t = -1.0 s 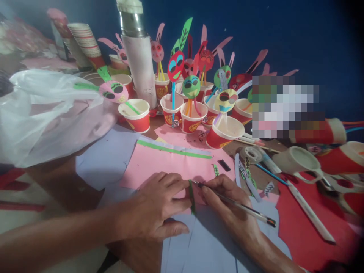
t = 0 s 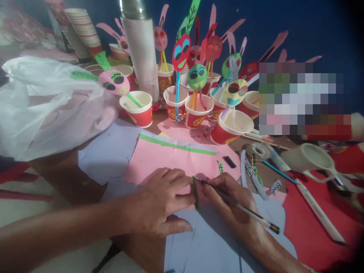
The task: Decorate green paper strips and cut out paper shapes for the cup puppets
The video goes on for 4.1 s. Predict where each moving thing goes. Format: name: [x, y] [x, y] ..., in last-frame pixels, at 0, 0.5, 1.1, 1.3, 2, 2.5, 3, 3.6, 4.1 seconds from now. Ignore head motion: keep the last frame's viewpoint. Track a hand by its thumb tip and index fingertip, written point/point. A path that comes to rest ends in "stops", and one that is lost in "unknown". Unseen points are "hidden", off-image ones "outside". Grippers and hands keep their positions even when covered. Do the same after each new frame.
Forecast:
black and clear pen: [238, 206] [241, 210] [245, 212] [246, 213] [251, 217] [254, 220] [255, 223] [258, 231] [260, 236]
right hand: [206, 186]/[207, 190] [205, 188]/[209, 195] [210, 192]/[214, 202] [209, 193]/[214, 203] [214, 198]/[220, 209] [213, 202]/[221, 212] [215, 205]/[221, 216] [216, 213]/[222, 224] [217, 216]/[224, 230]

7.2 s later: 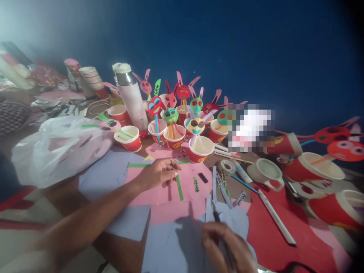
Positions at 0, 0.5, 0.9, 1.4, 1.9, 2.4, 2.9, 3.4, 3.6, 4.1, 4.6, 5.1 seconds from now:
black and clear pen: [223, 239] [216, 224] [216, 223] [208, 221] [217, 218] [219, 214] [249, 212] [253, 212] [239, 208] [248, 233] [217, 252] [240, 255]
short green paper strip: [179, 187] [186, 200] [190, 196] [186, 192] [192, 190] [192, 189] [172, 187] stops
blue paper strip with black leaf pattern: hidden hidden hidden hidden hidden hidden hidden hidden [225, 189] [227, 208] [199, 228] [198, 234]
left hand: [179, 173]/[178, 171] [186, 183]/[188, 180] [188, 176]/[187, 182] [189, 192]/[183, 197] [185, 191]/[184, 193] [180, 186]/[183, 193] [166, 180]/[166, 185] [169, 180]/[174, 184] [175, 211]/[173, 222] [201, 230]/[203, 233] [200, 220]/[194, 222] [197, 234]/[199, 242]
right hand: [204, 232]/[202, 230] [190, 204]/[197, 203] [194, 202]/[198, 199] [190, 203]/[192, 198] [203, 198]/[205, 193] [205, 196]/[205, 192] [222, 186]/[225, 181] [241, 192]/[235, 190] [229, 194]/[230, 193] [227, 205]/[231, 202] [204, 235]/[200, 227] [207, 223]/[207, 225]

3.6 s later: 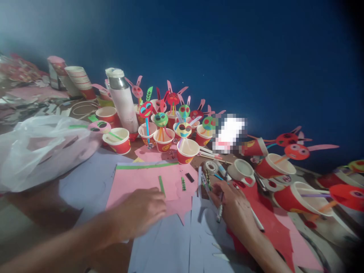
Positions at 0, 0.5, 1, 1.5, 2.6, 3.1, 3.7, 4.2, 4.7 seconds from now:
black and clear pen: [221, 203] [227, 223] [201, 241] [219, 241] [203, 244] [199, 248] [220, 230] [233, 214] [212, 186]
blue paper strip with black leaf pattern: [209, 187] [210, 203] [185, 222] [184, 226] [177, 240] [175, 235] [162, 204] [173, 179] [173, 179]
left hand: [164, 209]/[161, 220] [187, 223]/[189, 227] [186, 215]/[180, 219] [183, 225]/[184, 233] [171, 241]/[179, 239] [172, 226]/[174, 217] [162, 203]/[159, 212] [170, 178]/[167, 182] [179, 180]/[174, 187]
right hand: [212, 192]/[213, 191] [210, 200]/[213, 198] [190, 228]/[186, 221] [193, 216]/[193, 220] [186, 239]/[181, 236] [186, 238]/[180, 237] [199, 210]/[200, 211] [215, 192]/[215, 191] [210, 171]/[207, 170]

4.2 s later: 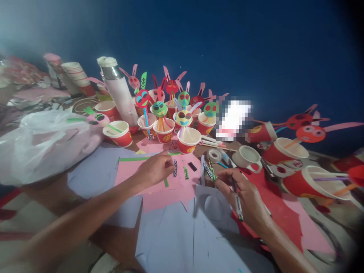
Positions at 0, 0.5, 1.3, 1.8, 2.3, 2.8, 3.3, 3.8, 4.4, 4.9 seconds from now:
black and clear pen: [237, 199] [215, 173] [235, 189] [225, 224] [218, 221] [217, 219] [217, 221] [213, 227] [205, 232] [209, 226]
plain pale blue and pink paper strip: hidden hidden [192, 196] [190, 196] [188, 187] [186, 191] [184, 188] [174, 195] [170, 203] [168, 203]
left hand: [172, 167]/[169, 171] [180, 169]/[176, 175] [194, 179]/[198, 197] [193, 185]/[185, 197] [190, 190]/[191, 194] [189, 187]/[182, 192] [184, 173]/[178, 190] [185, 205]/[180, 217] [182, 222]/[176, 226] [176, 213]/[172, 221]
right hand: [218, 179]/[219, 178] [213, 158]/[209, 158] [219, 186]/[208, 183] [207, 203]/[204, 200] [194, 201]/[198, 202] [192, 200]/[197, 196] [192, 197]/[196, 200] [189, 210]/[192, 207] [185, 217]/[186, 211] [188, 210]/[190, 206]

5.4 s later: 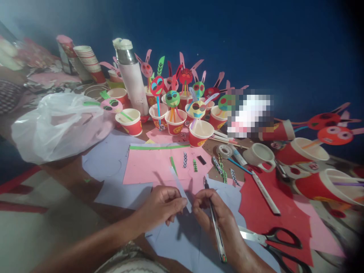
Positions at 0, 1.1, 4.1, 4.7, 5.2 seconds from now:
black and clear pen: [214, 220] [215, 233] [187, 183] stops
plain pale blue and pink paper strip: [181, 190] [181, 200] [179, 206] [187, 209] [186, 207]
black-handled scissors: [267, 241] [267, 241] hidden [222, 222] [226, 221]
left hand: [188, 201]/[180, 211] [181, 181]/[182, 188] [187, 193]/[183, 201] [195, 198]/[195, 210] [194, 198]/[193, 207]
right hand: [193, 204]/[196, 202] [197, 218]/[198, 220] unknown

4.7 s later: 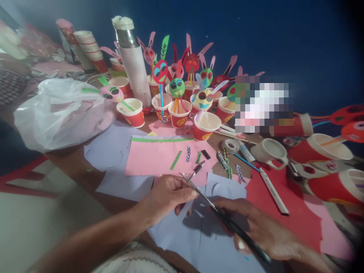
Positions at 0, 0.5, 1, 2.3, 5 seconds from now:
black and clear pen: [191, 177] [191, 177] [191, 177] [191, 177] [254, 204]
plain pale blue and pink paper strip: [189, 203] [187, 202] [185, 204] [162, 183] hidden
black-handled scissors: [225, 218] [229, 217] [225, 214] [242, 197] [278, 228]
left hand: [198, 193]/[197, 205] [196, 193]/[195, 201] [196, 193]/[193, 199] [169, 179]/[164, 183] unknown
right hand: [231, 243]/[208, 216] [231, 246]/[224, 233] [230, 242]/[216, 225] [247, 209]/[233, 201] [228, 179]/[218, 184]

